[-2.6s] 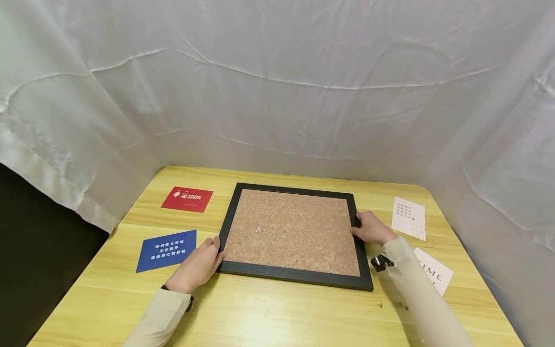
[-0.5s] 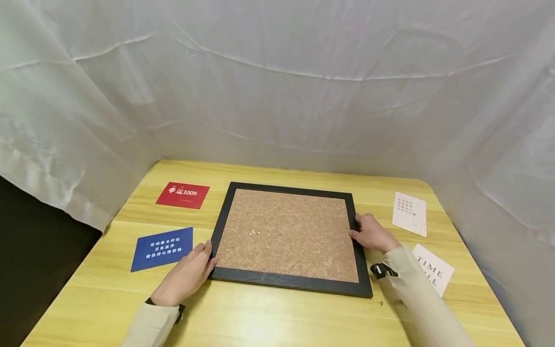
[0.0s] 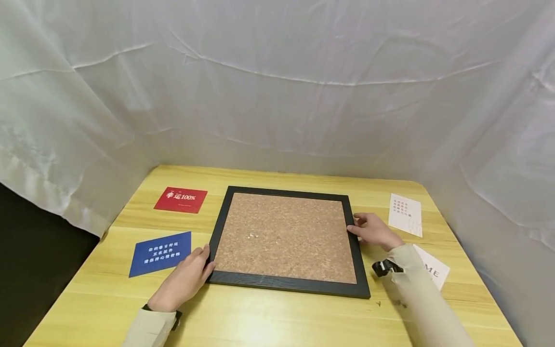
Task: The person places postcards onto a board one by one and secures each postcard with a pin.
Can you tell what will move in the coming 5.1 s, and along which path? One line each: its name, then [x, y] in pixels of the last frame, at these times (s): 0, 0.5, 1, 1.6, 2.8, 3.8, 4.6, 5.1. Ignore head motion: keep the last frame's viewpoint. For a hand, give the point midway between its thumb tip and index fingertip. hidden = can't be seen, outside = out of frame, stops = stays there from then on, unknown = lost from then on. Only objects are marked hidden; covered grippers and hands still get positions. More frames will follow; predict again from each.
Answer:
left hand: [214, 255] [216, 256] [216, 256] [215, 256] [192, 231] [159, 181] [161, 203] [163, 205]

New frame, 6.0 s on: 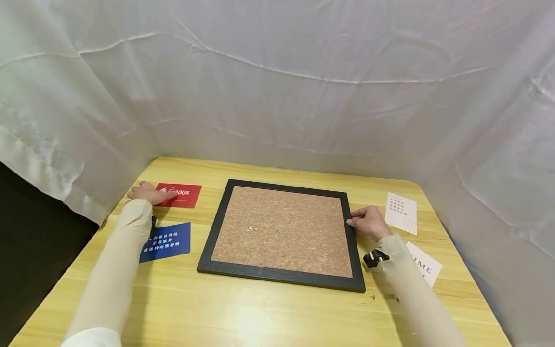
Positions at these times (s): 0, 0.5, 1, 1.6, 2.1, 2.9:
red postcard: [176, 195] [175, 197] [178, 200] [180, 198] [185, 192] [209, 186]
left hand: [159, 191] [159, 197] [158, 198] [160, 193] [164, 187] [189, 180]

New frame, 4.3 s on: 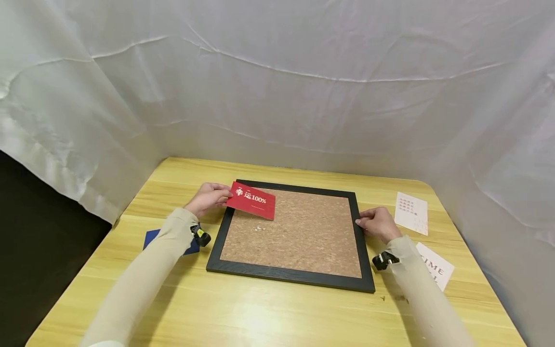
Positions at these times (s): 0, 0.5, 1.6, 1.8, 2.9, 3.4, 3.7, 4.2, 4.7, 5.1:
red postcard: [251, 200] [254, 202] [258, 202] stops
left hand: [233, 191] [236, 194] [239, 197] [239, 196] [244, 195] stops

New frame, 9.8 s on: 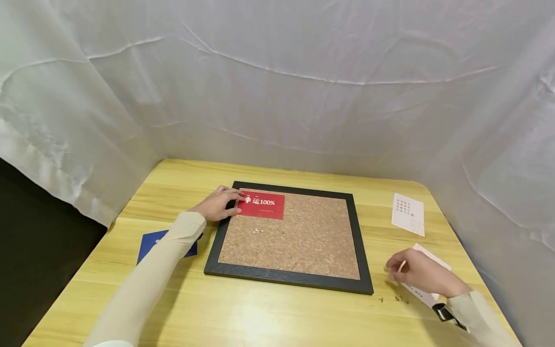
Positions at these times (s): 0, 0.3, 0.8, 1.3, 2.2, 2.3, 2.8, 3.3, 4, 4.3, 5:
small brass pin: [396, 298] [396, 298] [396, 298] [396, 298] [396, 298] [396, 298] [391, 289] [390, 281] [380, 259] [373, 258] [361, 243]
small brass pin: [401, 299] [401, 299] [401, 299] [398, 297] [409, 313] [413, 321] [419, 333] stops
right hand: [388, 274] [397, 293] [401, 302] [398, 300] [397, 285] [396, 288] [393, 291] [393, 282] [379, 259] [374, 259] [364, 245]

